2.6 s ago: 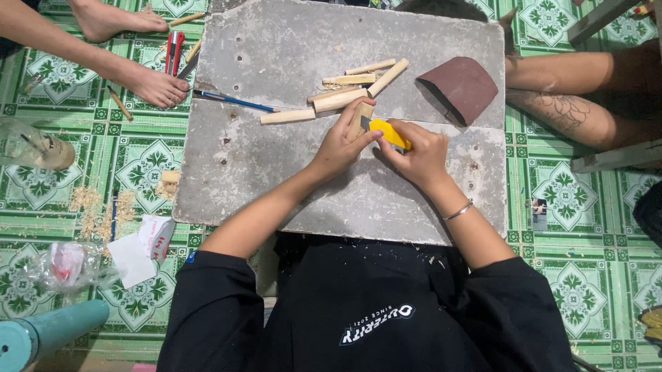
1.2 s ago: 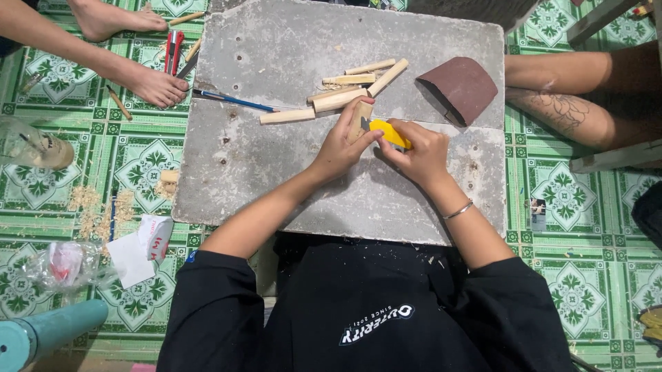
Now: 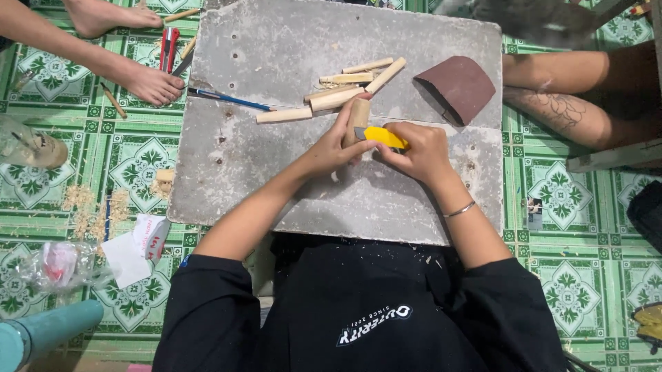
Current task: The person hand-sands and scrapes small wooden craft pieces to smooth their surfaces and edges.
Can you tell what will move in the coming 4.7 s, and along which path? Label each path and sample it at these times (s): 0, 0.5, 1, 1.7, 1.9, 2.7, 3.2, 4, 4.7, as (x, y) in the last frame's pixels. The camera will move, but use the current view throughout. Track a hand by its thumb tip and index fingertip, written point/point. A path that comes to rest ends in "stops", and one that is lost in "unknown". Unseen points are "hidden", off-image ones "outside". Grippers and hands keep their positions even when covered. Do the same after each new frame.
thick carved wooden piece: (357, 122) (355, 121) (355, 120) (301, 88) (284, 87) (310, 102) (319, 97) (395, 121) (394, 133)
yellow utility knife: (389, 138) (387, 139) (388, 133) (400, 123) stops
folded reddish-brown sandpaper: (455, 89) (455, 89) (455, 89) (455, 89) (455, 89) (456, 86) (369, 142) (371, 140) (369, 152)
left hand: (372, 143)/(366, 92) (372, 140)/(364, 92) (373, 131)/(365, 93) (307, 87)/(299, 63) (282, 84)/(278, 59) (305, 86)/(312, 65) (308, 86)/(314, 60) (381, 171)/(367, 98) (370, 182)/(369, 119)
right hand: (379, 144)/(386, 131) (378, 145)/(383, 130) (378, 137)/(386, 121) (392, 133)/(398, 114) (391, 131)/(398, 109) (472, 89)/(476, 93) (368, 168)/(376, 155) (392, 131)/(392, 111) (392, 146)/(390, 118)

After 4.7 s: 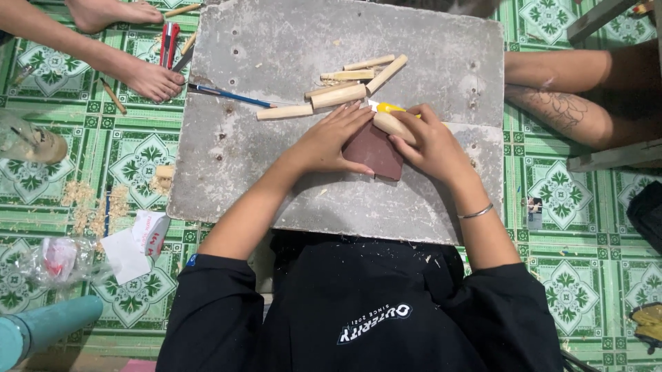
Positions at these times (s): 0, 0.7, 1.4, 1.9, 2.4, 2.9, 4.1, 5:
thick carved wooden piece: (397, 128) (399, 142) (406, 153) (419, 153) (418, 138) (398, 152) (412, 168) (397, 179)
left hand: (372, 178)/(372, 113) (370, 179)/(373, 115) (372, 180)/(373, 117) (370, 185)/(378, 117) (350, 149)/(377, 138) (390, 187)/(378, 122) (374, 150)/(379, 123) (373, 152)/(377, 124)
right hand: (395, 142)/(393, 113) (392, 152)/(389, 132) (398, 161)/(396, 141) (436, 139)/(417, 127) (420, 144)/(422, 119) (393, 161)/(387, 134) (406, 175)/(399, 151) (397, 181)/(388, 160)

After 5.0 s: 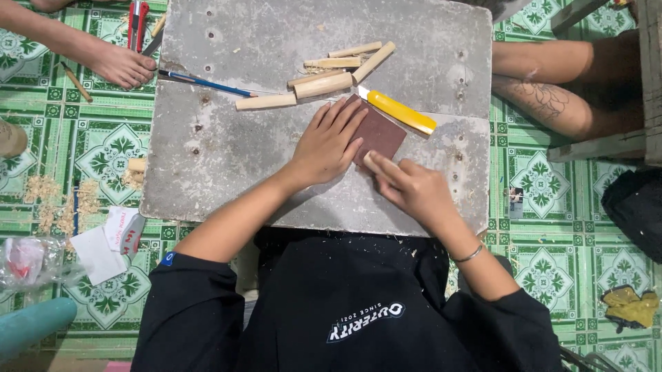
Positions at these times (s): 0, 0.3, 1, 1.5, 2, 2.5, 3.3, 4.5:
thick carved wooden piece: (385, 170) (385, 169) (407, 158) (417, 159) (414, 153) (402, 155) stops
right hand: (385, 172)/(376, 150) (386, 172)/(378, 147) (407, 164)/(401, 145) (428, 152)/(407, 153) (412, 158)/(410, 136) (396, 170)/(393, 139) (393, 163)/(389, 139) (400, 172)/(388, 149)

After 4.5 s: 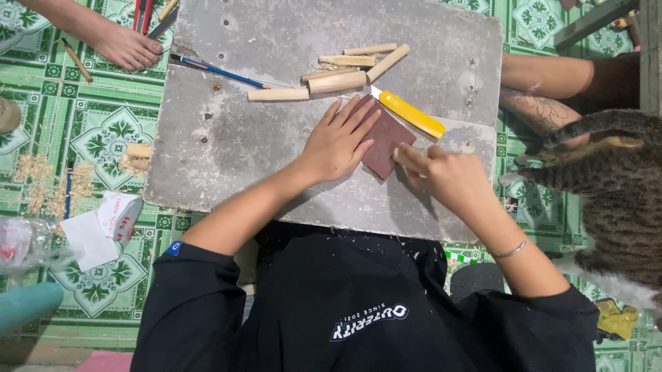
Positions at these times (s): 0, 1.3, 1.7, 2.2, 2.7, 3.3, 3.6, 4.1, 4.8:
thick carved wooden piece: (412, 161) (402, 163) (405, 162) (420, 152) (420, 152) (389, 164) (404, 158) stops
left hand: (373, 142)/(381, 112) (382, 182)/(377, 109) stops
right hand: (409, 174)/(398, 151) (396, 171)/(396, 147) (403, 164)/(399, 141) (409, 162)/(403, 140) (411, 170)/(408, 146) (396, 171)/(391, 140) (402, 170)/(393, 144) (404, 169)/(390, 147) (402, 168)/(387, 151)

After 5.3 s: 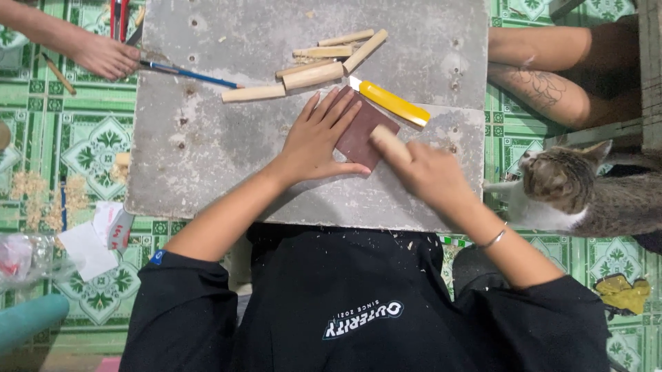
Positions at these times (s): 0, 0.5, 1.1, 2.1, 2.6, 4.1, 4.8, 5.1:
thick carved wooden piece: (392, 147) (410, 146) (411, 137) (396, 136) (400, 135) (409, 147) (386, 165) (389, 166)
right hand: (391, 158)/(374, 139) (423, 146)/(412, 132) (405, 152)/(410, 119) (392, 152)/(385, 124) (398, 148)/(393, 117) (414, 144)/(403, 129) (389, 171)/(381, 146) (396, 169)/(387, 148)

